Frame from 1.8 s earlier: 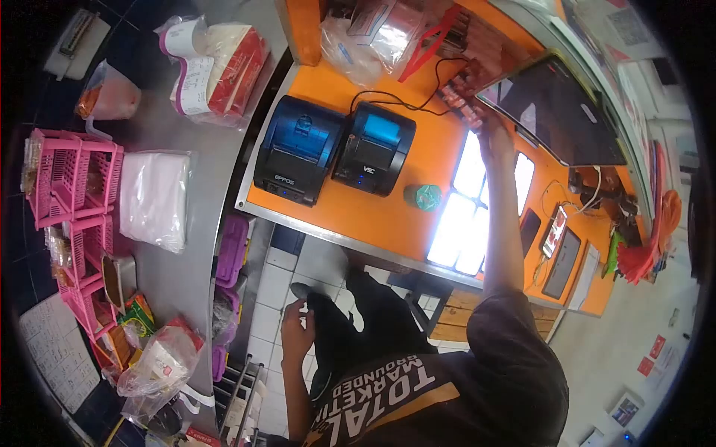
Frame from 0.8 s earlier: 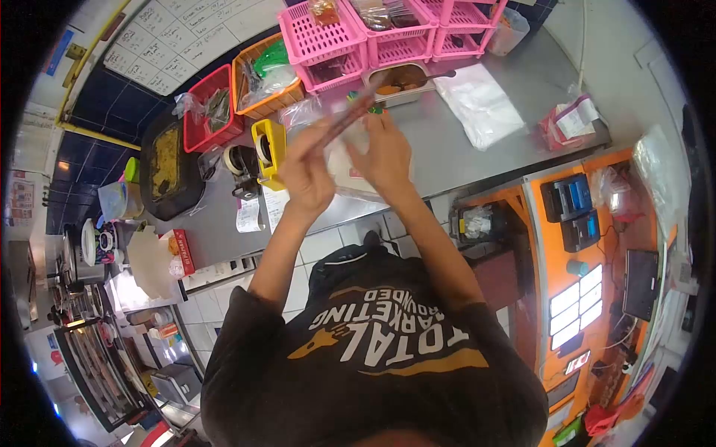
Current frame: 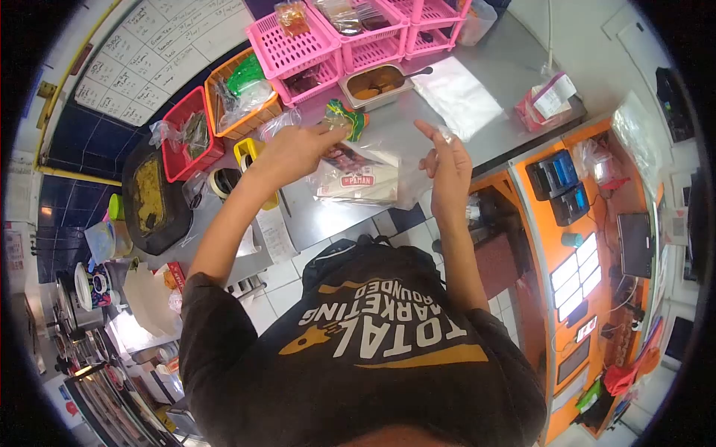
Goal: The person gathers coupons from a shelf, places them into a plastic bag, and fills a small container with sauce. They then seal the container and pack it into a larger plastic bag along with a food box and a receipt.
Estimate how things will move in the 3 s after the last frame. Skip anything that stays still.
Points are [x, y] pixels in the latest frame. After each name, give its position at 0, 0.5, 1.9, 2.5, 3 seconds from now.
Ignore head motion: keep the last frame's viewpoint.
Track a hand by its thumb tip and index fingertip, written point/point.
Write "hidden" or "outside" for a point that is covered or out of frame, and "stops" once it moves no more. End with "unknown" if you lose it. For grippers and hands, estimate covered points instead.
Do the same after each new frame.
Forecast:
printed menu flyer: [345, 158] [358, 190] [519, 209] hidden hidden
clear plastic bag with red food boxes: [364, 179] [369, 200] [519, 207] hidden hidden
left hand: [318, 151]/[343, 133] [333, 164]/[340, 158] [543, 226]/[546, 218] [604, 180]/[604, 176] unknown
right hand: [437, 135]/[424, 128] [399, 152]/[409, 150] [606, 221]/[608, 217] [612, 186]/[620, 187] [614, 171]/[622, 170]

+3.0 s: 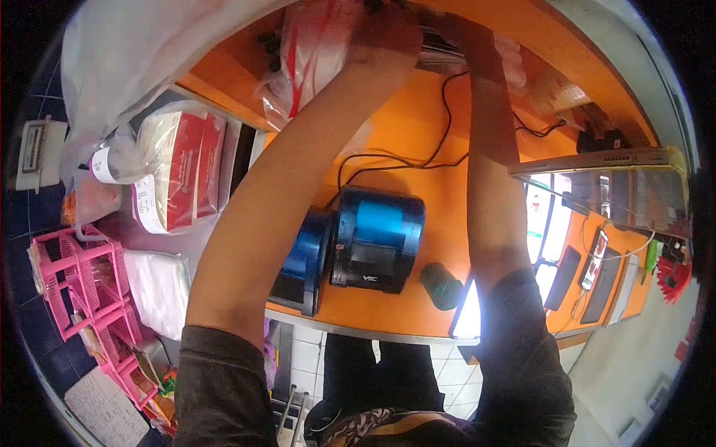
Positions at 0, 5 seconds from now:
right hand: [422, 7]/outside [465, 47]/[471, 31]

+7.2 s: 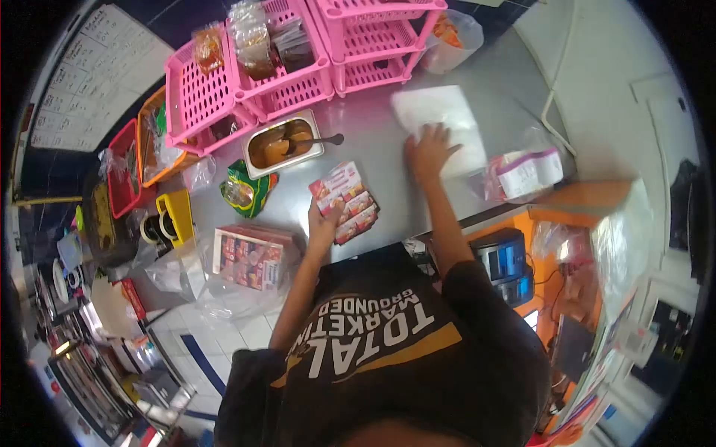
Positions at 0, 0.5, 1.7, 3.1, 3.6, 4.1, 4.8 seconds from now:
printed menu flyer: [251, 263] [251, 263] [251, 263] hidden [270, 266] [253, 277] [224, 294]
clear plastic bag with red food boxes: [252, 263] [252, 263] [252, 263] [240, 249] [264, 252] [257, 254] [244, 278]
stack of pink coupons: [343, 201] [373, 160] [400, 120] [406, 118] stops
stack of folded white plastic bags: [440, 129] [465, 121] stops
left hand: [340, 201]/[333, 188] [346, 148]/[363, 145] [380, 142]/[341, 124] [219, 310]/[212, 292] [257, 278]/[252, 247] [241, 272]/[238, 249] [192, 262]/[209, 263]
right hand: [412, 138]/[428, 125] [385, 152]/[389, 145] [394, 134]/[420, 106] [256, 294]/[254, 266] [230, 286]/[236, 262] [221, 279]/[229, 251] [189, 296]/[203, 303]

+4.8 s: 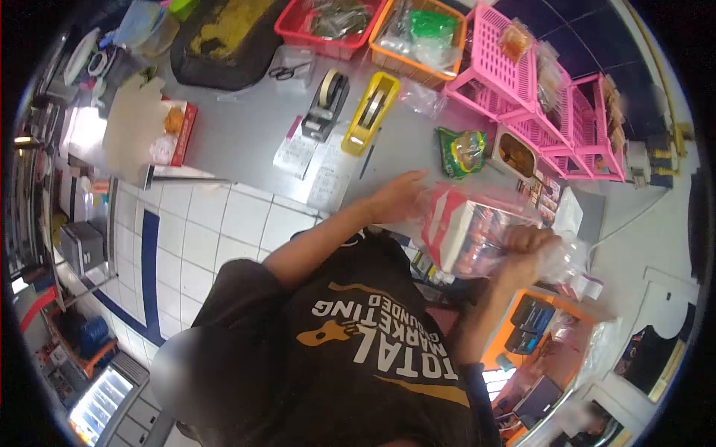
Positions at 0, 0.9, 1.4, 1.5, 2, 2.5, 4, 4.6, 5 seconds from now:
printed menu flyer: [488, 240] [465, 231] [456, 228] [457, 225] [453, 214] [446, 220] hidden hidden hidden
clear plastic bag with red food boxes: [475, 232] [470, 254] [454, 228] [452, 226] [445, 214] [445, 222] [454, 224] stops
left hand: [426, 175]/[447, 193] [455, 176]/[479, 198] [223, 106]/[221, 96] [219, 104]/[220, 95] [225, 101]/[227, 97] [437, 186]/[437, 184] [463, 234]/[465, 232] stops
right hand: [559, 239]/[532, 246] [569, 231]/[548, 259] [481, 222]/[488, 206] [478, 217]/[483, 208] [479, 199]/[474, 203] [468, 202]/[471, 195] [468, 231]/[467, 226] [477, 234]/[474, 227] [475, 233]/[471, 227]

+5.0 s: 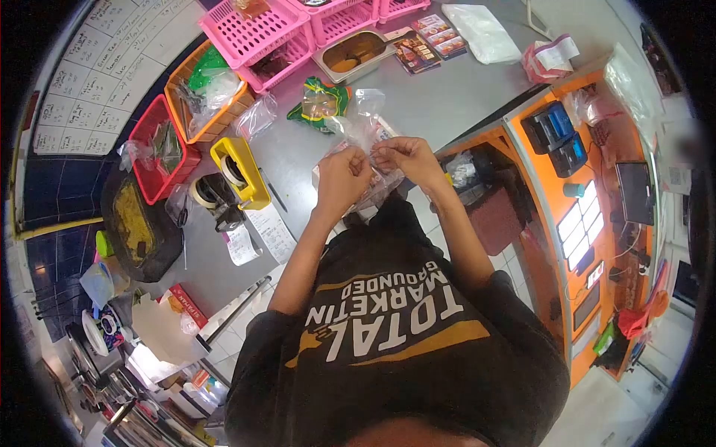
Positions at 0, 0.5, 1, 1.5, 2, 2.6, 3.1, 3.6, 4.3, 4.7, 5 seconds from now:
bagged food box with pink-edged receipt: [549, 59] [549, 59] [549, 59] [549, 59] [549, 59] [542, 61] [589, 59] hidden hidden hidden hidden
left hand: [366, 163]/[363, 166] [369, 163]/[366, 165] [362, 161]/[358, 166] [352, 159]/[353, 146] [351, 182]/[342, 158] [353, 177]/[327, 163] [424, 106]/[402, 73] [502, 55]/[494, 33] [456, 98]/[452, 86] [265, 235]/[258, 246] [268, 244]/[262, 250]
right hand: [382, 151]/[375, 149] [379, 153]/[373, 150] [383, 174]/[382, 170] [356, 173]/[357, 159] [568, 75]/[569, 70] [554, 52]/[554, 53] [606, 60]/[605, 58] [679, 183]/[675, 181] [598, 158]/[598, 157] [549, 127]/[548, 119] [319, 245]/[319, 242]

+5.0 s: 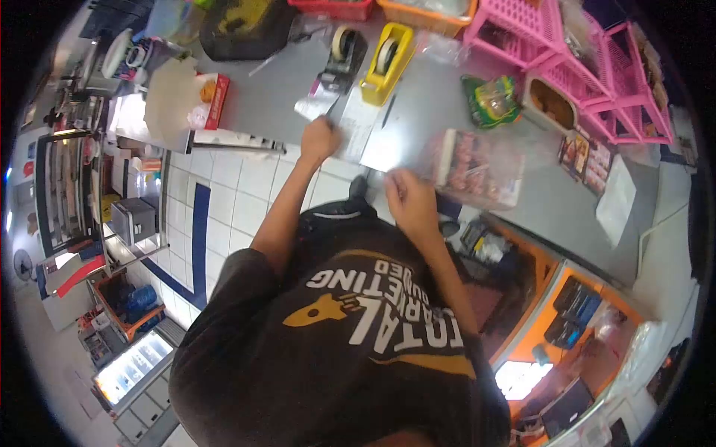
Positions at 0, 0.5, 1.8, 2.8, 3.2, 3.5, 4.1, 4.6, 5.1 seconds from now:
long white paper receipt: [357, 125] [353, 126] [362, 112] [346, 123] [343, 129] [390, 167] [466, 168] [472, 171] [495, 187]
left hand: [338, 132]/[327, 130] [343, 131]/[341, 135] [361, 106]/[364, 110] [350, 128]/[352, 120] [344, 131]/[346, 137] [369, 165]/[362, 167] [450, 170]/[458, 157] [459, 164]/[467, 140] [460, 162]/[463, 139]
right hand: [391, 181]/[393, 178] [365, 140]/[371, 147] [348, 135]/[346, 139] [370, 96]/[372, 99] [380, 107]/[381, 108] [431, 183]/[435, 180] [501, 187]/[504, 187] [510, 182]/[513, 183] [512, 198]/[524, 186]

